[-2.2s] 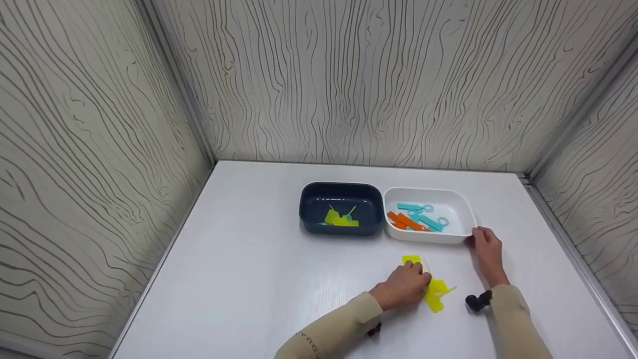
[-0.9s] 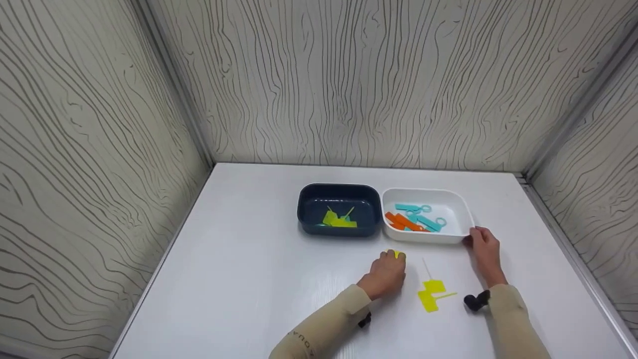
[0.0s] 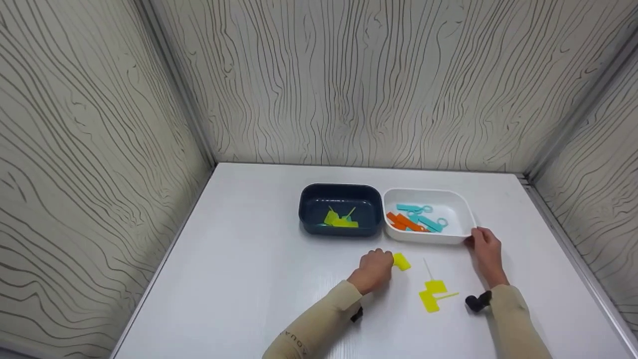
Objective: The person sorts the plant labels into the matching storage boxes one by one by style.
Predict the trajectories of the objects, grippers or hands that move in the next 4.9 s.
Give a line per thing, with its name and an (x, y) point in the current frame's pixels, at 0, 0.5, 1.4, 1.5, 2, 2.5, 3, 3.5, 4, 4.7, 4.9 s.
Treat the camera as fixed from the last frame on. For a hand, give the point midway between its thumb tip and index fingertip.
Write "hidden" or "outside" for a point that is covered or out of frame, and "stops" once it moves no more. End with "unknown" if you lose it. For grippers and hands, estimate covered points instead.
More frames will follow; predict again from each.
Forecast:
yellow T-shaped plant label: (401, 261) (390, 243) (366, 200) (365, 198) (363, 196) (358, 212) stops
left hand: (396, 274) (384, 260) (363, 219) (363, 216) (359, 211) (361, 212) (377, 218) (392, 235) (410, 259) (432, 292) (435, 299)

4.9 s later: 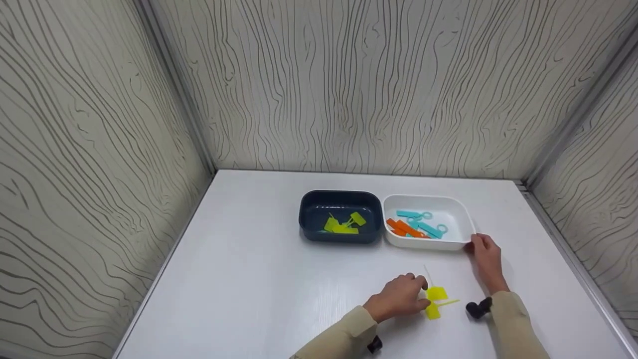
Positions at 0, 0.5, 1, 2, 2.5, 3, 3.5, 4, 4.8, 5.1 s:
yellow T-shaped plant label: (433, 310) (435, 309) (438, 313) (428, 288) (398, 259) (373, 228) (355, 208) (338, 204) hidden hidden
left hand: (436, 306) (444, 316) (443, 318) (435, 299) (408, 264) (381, 231) (359, 218) (343, 216) (340, 212) (352, 212)

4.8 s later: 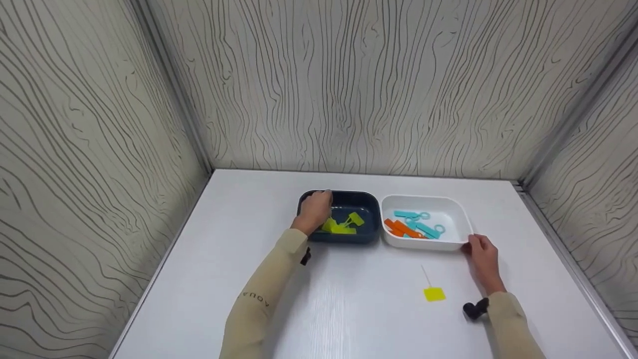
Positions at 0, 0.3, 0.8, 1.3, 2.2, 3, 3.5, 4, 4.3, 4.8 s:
yellow T-shaped plant label: (435, 294) (435, 294) (435, 294) (435, 294) (435, 294) (439, 295) (436, 296) (437, 296) (436, 297) (424, 284)
left hand: (338, 212) (350, 213) (372, 219) (396, 239) (440, 293) (445, 303) (439, 300) (440, 301) (440, 301) (430, 289)

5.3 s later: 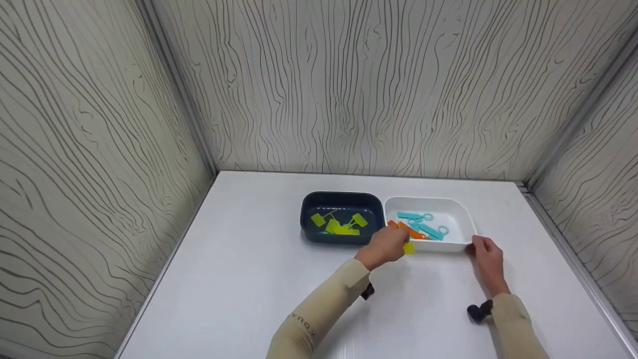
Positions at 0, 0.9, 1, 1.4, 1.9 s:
yellow T-shaped plant label: (409, 248) (366, 210) (364, 209) (357, 208) (345, 221)
left hand: (414, 254) (369, 215) (364, 216) (360, 214) (353, 213)

